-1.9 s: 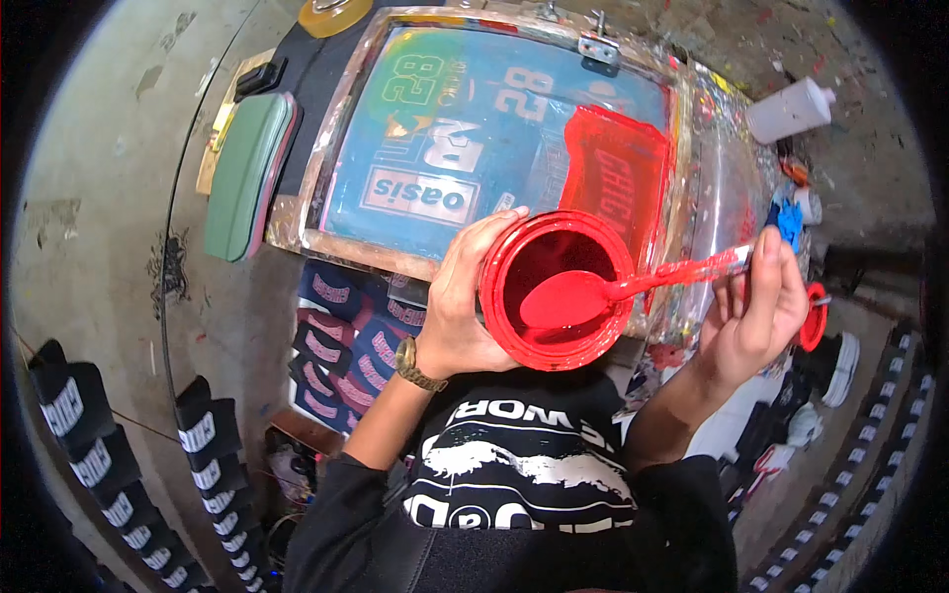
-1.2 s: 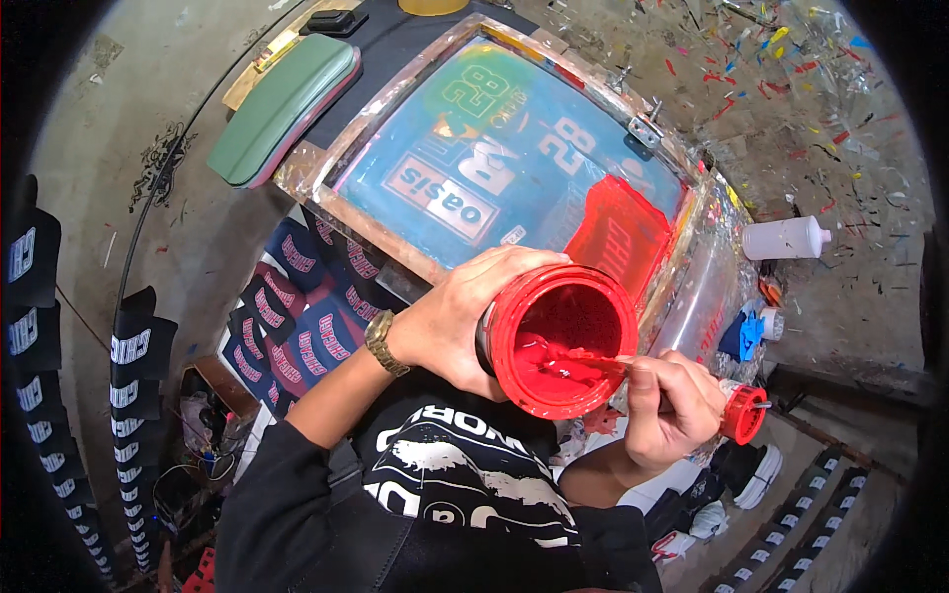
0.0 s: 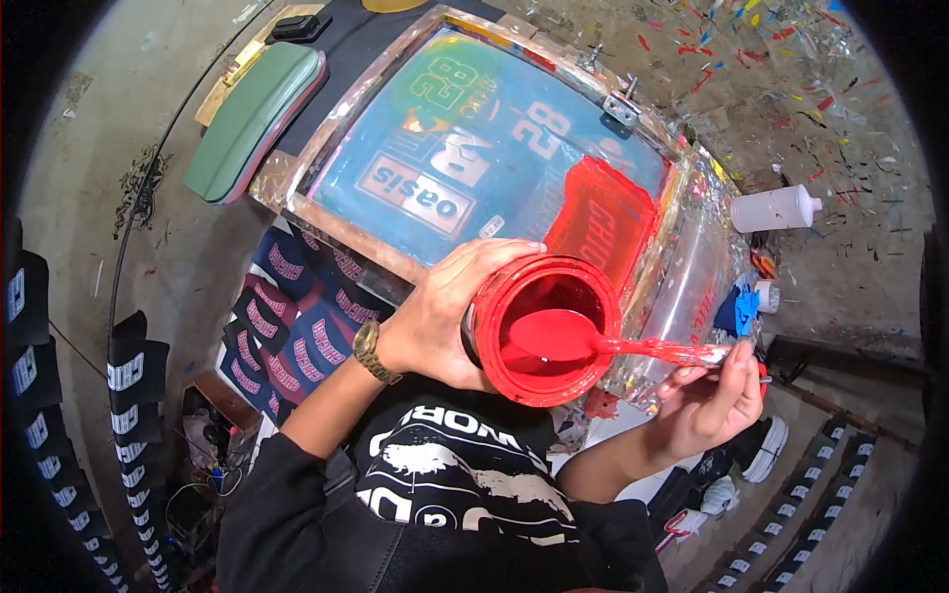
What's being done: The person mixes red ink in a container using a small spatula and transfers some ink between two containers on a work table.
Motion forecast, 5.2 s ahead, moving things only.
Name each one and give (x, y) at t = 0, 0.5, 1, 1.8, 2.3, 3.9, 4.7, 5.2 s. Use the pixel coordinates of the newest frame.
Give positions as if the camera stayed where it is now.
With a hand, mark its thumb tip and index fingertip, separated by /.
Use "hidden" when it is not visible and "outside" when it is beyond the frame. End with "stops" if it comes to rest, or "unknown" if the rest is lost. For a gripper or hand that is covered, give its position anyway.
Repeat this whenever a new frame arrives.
open red ink container: (543, 328) (552, 336) (549, 337) (555, 355) (554, 365) hidden (546, 355) (505, 343)
ink-coated spoon: (623, 345) (627, 349) (623, 347) (629, 356) (625, 364) (647, 364) (641, 362) (555, 369)
left hand: (514, 376)/(535, 249) (518, 376)/(544, 250) (517, 376)/(540, 252) (520, 394)/(549, 262) (520, 410)/(553, 272) unknown
right hand: (747, 345)/(710, 348) (754, 340)/(726, 344) (754, 337)/(725, 342) (754, 350)/(719, 357) (738, 356)/(700, 367) (766, 349)/(754, 342) (759, 358)/(754, 329) (543, 416)/(578, 378)

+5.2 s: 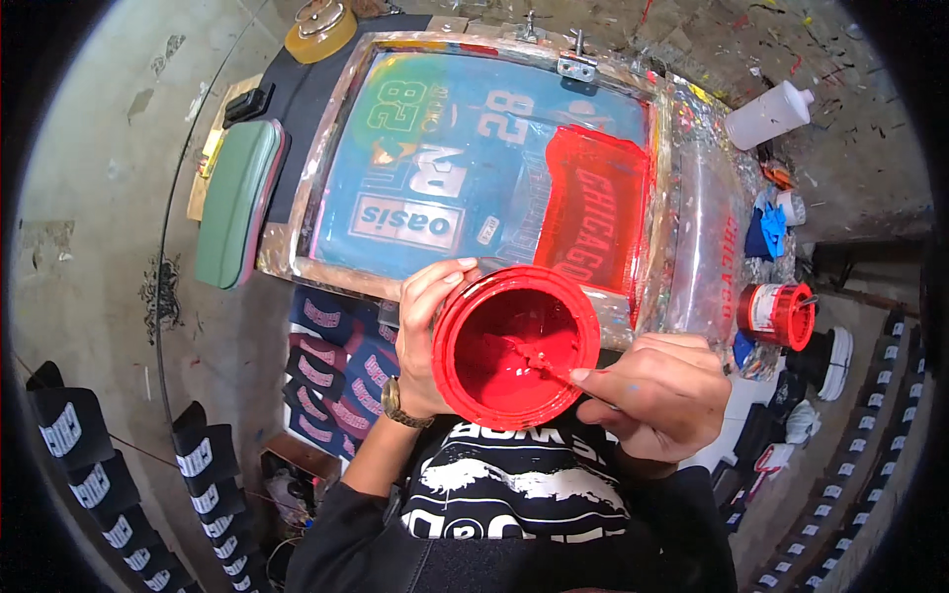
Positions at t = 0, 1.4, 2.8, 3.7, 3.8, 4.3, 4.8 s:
open red ink container: (516, 347) (412, 327) (471, 332) (461, 328) stops
ink-coated spoon: (555, 369) (397, 321) (572, 340) (577, 340) (577, 338) stops
left hand: (519, 360)/(455, 272) (449, 368)/(354, 298) (468, 332)/(393, 279) (465, 330)/(398, 283) (463, 330)/(399, 284) (468, 330)/(398, 284) (479, 338)/(398, 284)
right hand: (555, 417)/(577, 373) (402, 341)/(399, 329) (693, 307)/(662, 311) (762, 308)/(714, 300) (755, 308)/(706, 306) (750, 302)/(696, 300) (739, 288)/(697, 288)

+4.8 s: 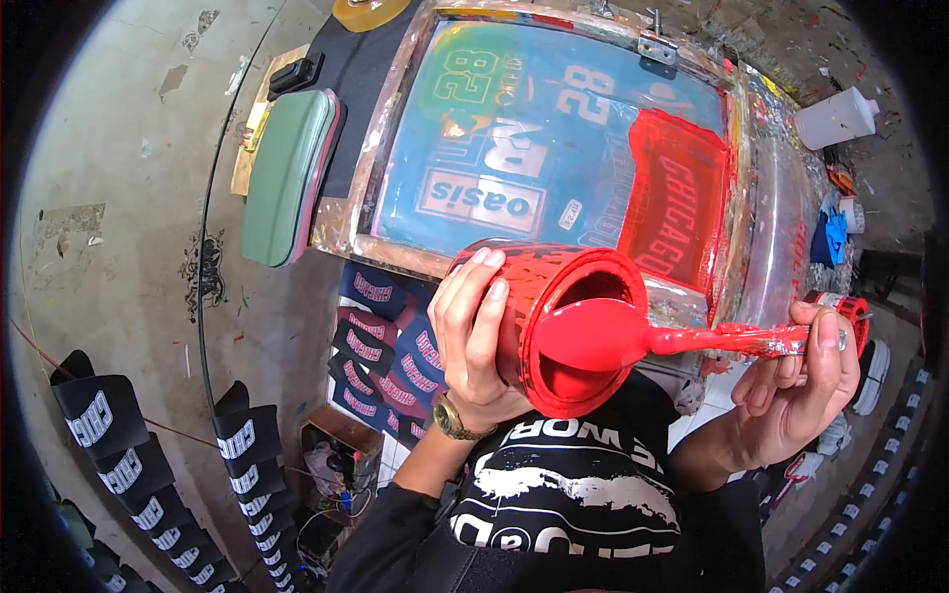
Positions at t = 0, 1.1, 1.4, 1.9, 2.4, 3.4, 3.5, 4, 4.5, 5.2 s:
open red ink container: (560, 328) (562, 329) (561, 327) (556, 322) (556, 326) (540, 301) (541, 301) (546, 307) stops
ink-coated spoon: (676, 339) (684, 338) (683, 335) (677, 332) (599, 319) (629, 293) (630, 291) (606, 291) (591, 290) (595, 293)
left hand: (572, 335)/(500, 277) (571, 338)/(490, 269) (583, 350)/(486, 264) (576, 351)/(480, 261) (567, 339)/(483, 263) (572, 348)/(475, 249) (571, 350)/(478, 248) (575, 356)/(481, 251) stops
right hand: (835, 313)/(799, 308) (831, 321)/(794, 312) (831, 320)/(791, 298) (820, 315)/(784, 303) (610, 374)/(621, 333) (742, 245)/(707, 246) (744, 245)/(709, 247) (717, 232)/(681, 238) (688, 231)/(653, 236) (699, 232)/(665, 238)

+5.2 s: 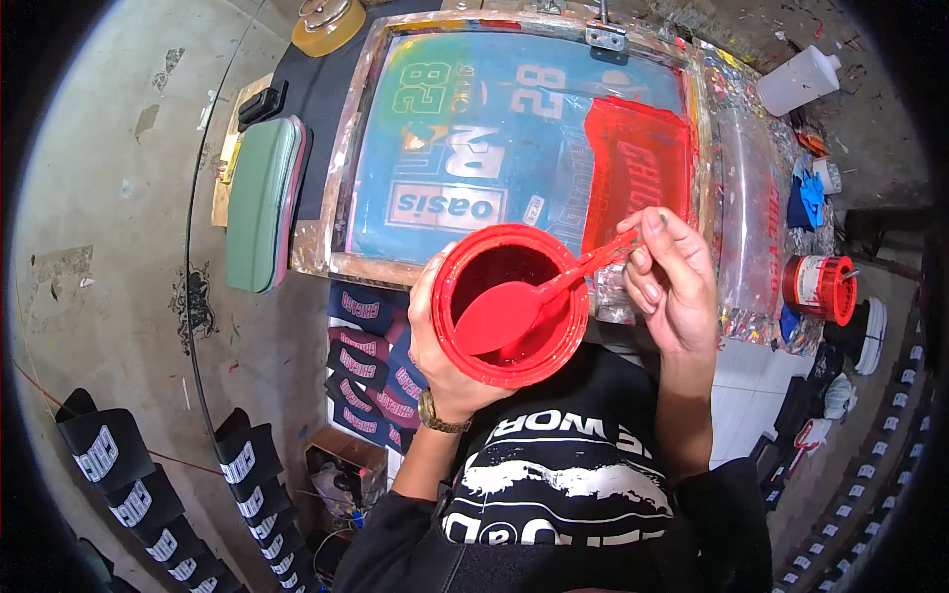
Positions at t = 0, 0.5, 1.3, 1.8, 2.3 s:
open red ink container: (510, 305) (527, 289) (536, 308) (535, 301) (530, 295)
ink-coated spoon: (558, 283) (591, 227) (576, 234) (581, 229) hidden
left hand: (549, 351)/(441, 260) (559, 326)/(452, 246) (567, 349)/(457, 257) (573, 345)/(460, 250) (573, 344)/(462, 249)
right hand: (655, 209)/(621, 220) (706, 107)/(669, 136) (612, 88)/(596, 129) (622, 83)/(606, 125) unknown

